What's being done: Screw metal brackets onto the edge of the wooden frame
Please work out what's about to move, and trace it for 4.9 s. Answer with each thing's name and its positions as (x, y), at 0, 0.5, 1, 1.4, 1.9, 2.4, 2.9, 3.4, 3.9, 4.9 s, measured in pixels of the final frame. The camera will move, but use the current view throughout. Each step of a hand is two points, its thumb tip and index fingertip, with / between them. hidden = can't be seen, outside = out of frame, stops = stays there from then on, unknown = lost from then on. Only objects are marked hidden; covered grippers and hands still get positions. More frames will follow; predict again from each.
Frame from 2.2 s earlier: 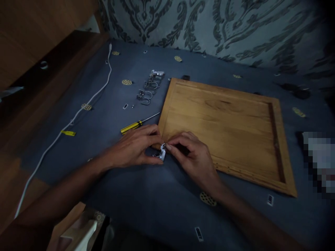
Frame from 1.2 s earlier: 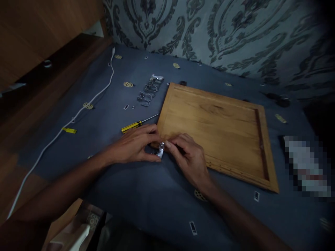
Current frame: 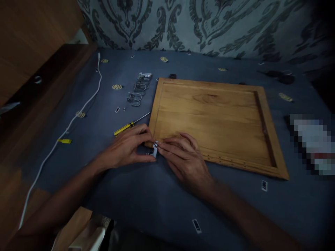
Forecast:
yellow and black screwdriver: (129, 125) (129, 125) (129, 125) (129, 125) (129, 125) (129, 125) (129, 125) (129, 125) (127, 127) (142, 127)
left hand: (156, 159)/(156, 144) (156, 145)/(157, 141) (158, 144)/(156, 142) (159, 144)/(159, 144) (158, 145)/(161, 142) (158, 145)/(159, 140) (158, 144)/(158, 144) (135, 125)/(137, 127) (123, 131)/(122, 131) (140, 117)/(141, 118)

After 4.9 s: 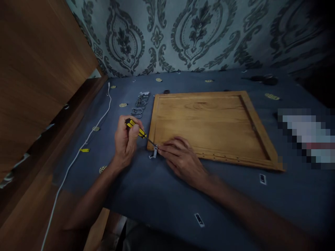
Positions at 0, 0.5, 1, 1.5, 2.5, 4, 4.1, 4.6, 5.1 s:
yellow and black screwdriver: (140, 131) (141, 132) (142, 131) (145, 131) (145, 130) (153, 134) stops
left hand: (137, 123)/(139, 125) (139, 125)/(140, 125) (142, 125)/(141, 126) (145, 126)/(146, 117) (155, 127)/(144, 112) (153, 135)/(154, 116) (151, 134)/(153, 116) (151, 131)/(150, 114) (152, 131)/(151, 116)

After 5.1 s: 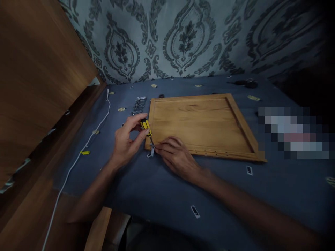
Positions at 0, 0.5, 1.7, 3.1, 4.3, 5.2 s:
yellow and black screwdriver: (148, 130) (148, 130) (147, 132) (146, 131) (146, 130) (136, 130)
left hand: (148, 130)/(147, 116) (147, 130)/(147, 116) (148, 132)/(147, 120) (148, 133)/(148, 118) (147, 132)/(147, 117) (142, 134)/(146, 124)

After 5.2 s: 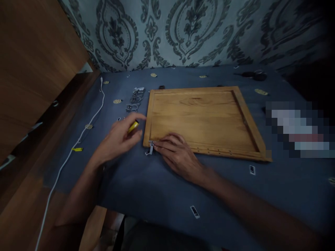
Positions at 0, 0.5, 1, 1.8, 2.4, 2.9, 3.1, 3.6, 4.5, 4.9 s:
yellow and black screwdriver: (133, 127) (145, 143) (145, 143) (144, 143) (144, 143) (145, 143) (145, 143) (136, 132) (142, 127) (142, 127)
left hand: (140, 130)/(145, 120) (147, 153)/(153, 143) (155, 158)/(154, 143) (155, 157)/(153, 145) (155, 157)/(152, 145) (155, 157)/(153, 145) (155, 157)/(153, 146) (145, 136)/(144, 134) (143, 112)/(146, 114) (146, 121)/(148, 119)

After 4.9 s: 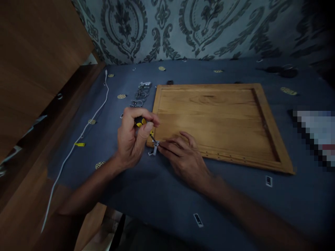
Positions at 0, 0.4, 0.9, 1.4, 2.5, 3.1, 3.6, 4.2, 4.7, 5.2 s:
yellow and black screwdriver: (146, 129) (148, 129) (149, 128) (149, 129) (153, 126) (154, 126) (153, 125) (135, 120) (147, 126) (147, 126)
left hand: (151, 123)/(154, 120) (153, 123)/(153, 121) (155, 123)/(155, 122) (155, 124)/(155, 123) (159, 125)/(161, 112) (158, 126)/(158, 111) (156, 125)/(157, 110) (136, 122)/(130, 121) (127, 125)/(130, 128) (131, 114)/(128, 115)

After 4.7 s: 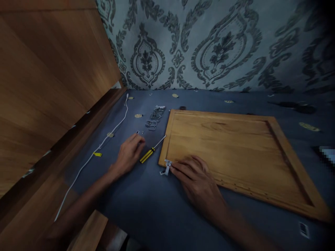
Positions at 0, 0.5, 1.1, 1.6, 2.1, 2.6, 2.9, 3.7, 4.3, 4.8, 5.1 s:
small metal screw: (143, 132) (143, 132) (166, 151) (167, 159) (170, 163) (170, 163) (170, 163) (171, 163) hidden hidden hidden
left hand: (143, 142)/(145, 145) (145, 132)/(142, 132) (167, 150)/(161, 147) (171, 160)/(163, 159) (172, 166)/(167, 165) (170, 165)/(166, 166) (170, 165)/(166, 166) (170, 165)/(166, 168) (158, 157)/(156, 158) (165, 185)/(168, 185) (159, 184)/(167, 180)

